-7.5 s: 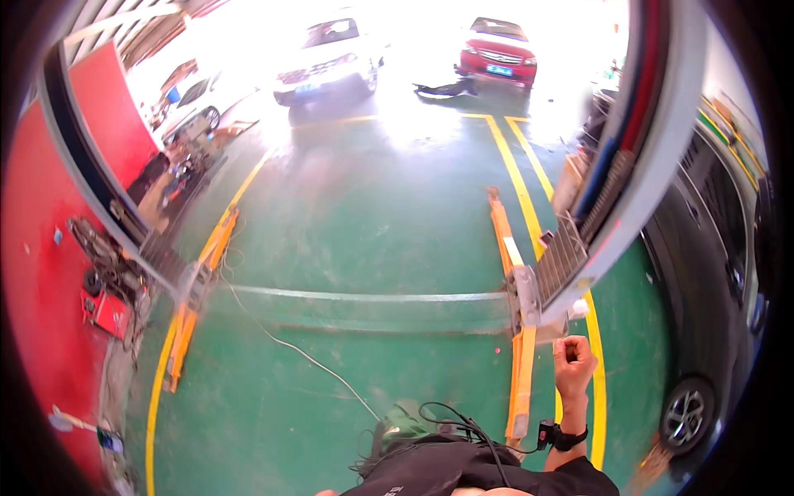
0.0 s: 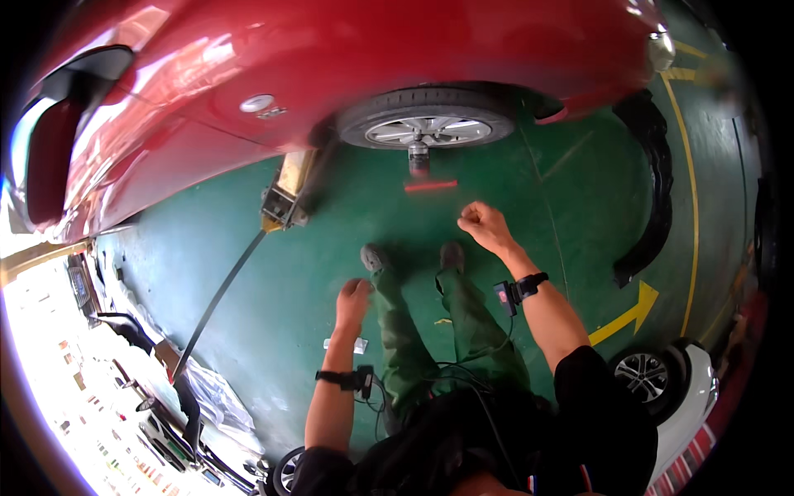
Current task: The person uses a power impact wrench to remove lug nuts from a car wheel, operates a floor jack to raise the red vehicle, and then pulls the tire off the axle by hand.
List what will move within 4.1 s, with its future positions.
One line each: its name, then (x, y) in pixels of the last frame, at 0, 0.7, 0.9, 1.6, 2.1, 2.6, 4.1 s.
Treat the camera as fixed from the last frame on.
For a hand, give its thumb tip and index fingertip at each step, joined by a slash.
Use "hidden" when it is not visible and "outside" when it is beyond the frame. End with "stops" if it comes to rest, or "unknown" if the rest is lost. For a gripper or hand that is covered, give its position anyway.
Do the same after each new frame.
left hand: (363, 284)/(367, 283) (401, 157)/(404, 157) (408, 145)/(411, 144) (417, 135)/(427, 138) (419, 132)/(428, 137) (421, 144)/(427, 149) (421, 132)/(431, 135)
right hand: (463, 219)/(468, 215) (419, 165)/(424, 150) (418, 163)/(416, 155) (416, 168)/(421, 154) (419, 162)/(426, 150) (421, 174)/(427, 161) (422, 169)/(427, 156)

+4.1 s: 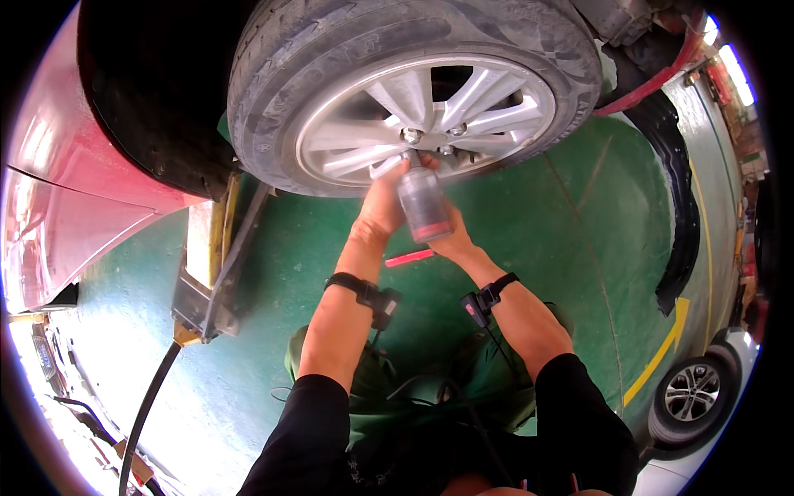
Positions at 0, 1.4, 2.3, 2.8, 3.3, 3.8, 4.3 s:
red cordless impact wrench: (423, 205) (414, 201) (422, 227) (429, 238) (527, 226) (526, 196) (527, 203)
chrome lug nut: hidden hidden hidden (405, 163) (401, 229) (397, 280) hidden
left hand: (403, 154)/(422, 157) (397, 155)/(410, 156) (411, 169)/(426, 176) (409, 177)/(416, 164) (399, 282)/(378, 280) (417, 248)/(405, 257) (404, 128)/(414, 143)
right hand: (410, 226)/(415, 201) (402, 219)/(405, 202) (412, 240)/(416, 214) (417, 253)/(425, 222) (473, 189)/(478, 185) (465, 184)/(472, 171) (471, 195)/(475, 177)

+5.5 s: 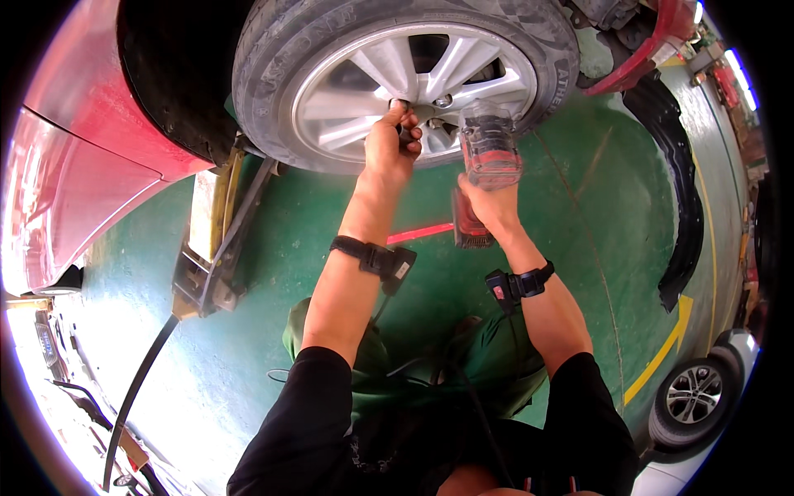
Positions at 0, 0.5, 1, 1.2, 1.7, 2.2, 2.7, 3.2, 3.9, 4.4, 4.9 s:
red cordless impact wrench: (486, 159) (461, 195) (474, 245) (460, 263) stops
black socket: (404, 134) (409, 133) (393, 168) (392, 163) (396, 178) (409, 189) (398, 195) stops
chrome lug nut: (435, 123) (435, 123) (435, 123) (435, 123) (431, 123) (427, 127) hidden hidden hidden hidden (449, 132)
left hand: (393, 102)/(412, 110) (401, 104)/(414, 111) (391, 139)/(400, 149) (378, 139)/(388, 146) (391, 148)/(401, 159) (406, 162)/(413, 176) (400, 168)/(405, 180) stops
right hand: (461, 174)/(471, 169) (464, 206)/(472, 187) (480, 252)/(474, 236) (463, 228)/(466, 222) (451, 120)/(445, 125) (455, 122)/(446, 128) (444, 121)/(437, 127) (440, 126)/(437, 127) (454, 103)/(438, 111) (459, 104)/(447, 112) (445, 107)/(434, 114)

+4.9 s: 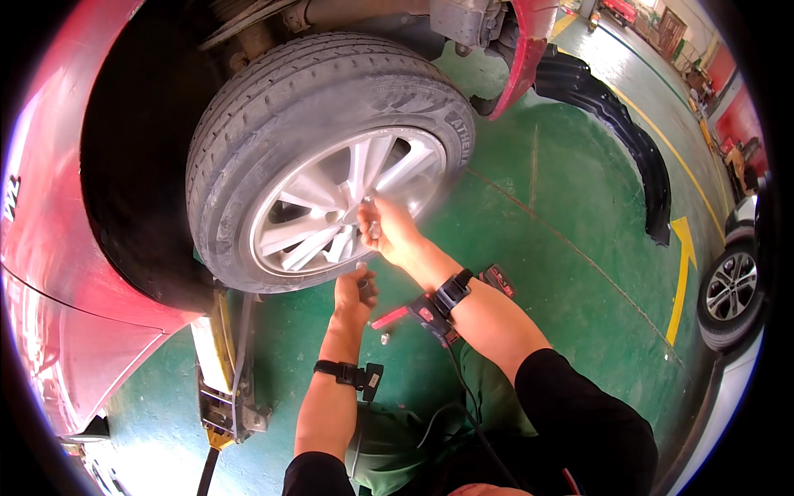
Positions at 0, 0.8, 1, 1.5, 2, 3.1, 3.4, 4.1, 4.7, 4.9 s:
black socket: (365, 289) (361, 292) (364, 292) (367, 289) (372, 288) (361, 283) (357, 282) (296, 285) hidden hidden
left hand: (363, 266)/(369, 275) (360, 268)/(368, 276) (362, 267)/(369, 276) (364, 265)/(371, 276) (367, 263)/(375, 274) (374, 264)/(371, 253) (357, 269)/(361, 264) (295, 266)/(299, 266) (312, 374)/(325, 369) (316, 379)/(329, 375)
right hand: (371, 198)/(365, 207) (365, 199)/(360, 209) (375, 194)/(368, 206) (378, 192)/(370, 204) (385, 189)/(372, 201) (381, 246)/(381, 255) (372, 290)/(373, 290) (378, 335)/(379, 327) (329, 393)/(313, 392) (331, 394)/(316, 394)

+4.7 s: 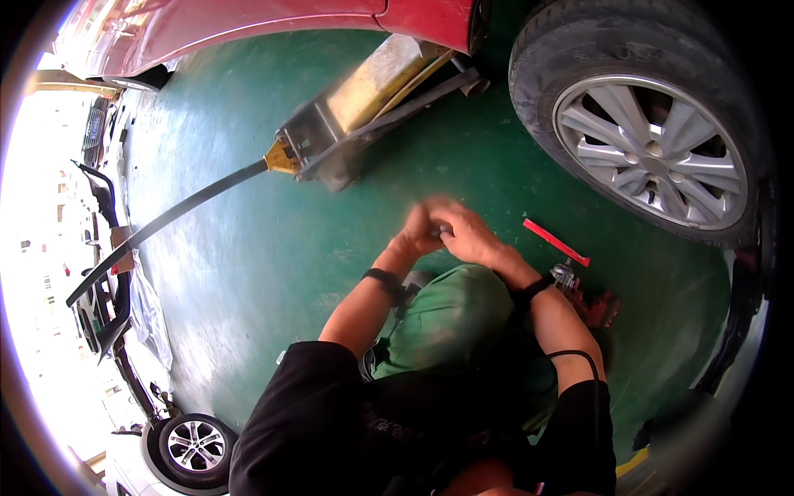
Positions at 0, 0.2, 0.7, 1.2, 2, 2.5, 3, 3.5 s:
car wheel with silver alloy rim: (645, 134) (645, 134) (645, 134) (645, 134) (645, 134) (647, 119) (644, 121) (669, 138)
left hand: (443, 196)/(458, 205) (437, 202)/(450, 212) (399, 217)/(393, 211) (381, 215)/(379, 206) (541, 126)/(537, 115) (586, 90)/(587, 69) (592, 110)/(598, 86) (607, 114)/(614, 96)
right hand: (443, 229)/(433, 213) (446, 233)/(434, 218) (527, 206)/(526, 202) (637, 177)/(638, 172) (703, 144)/(704, 138) (686, 135)/(682, 136) unknown

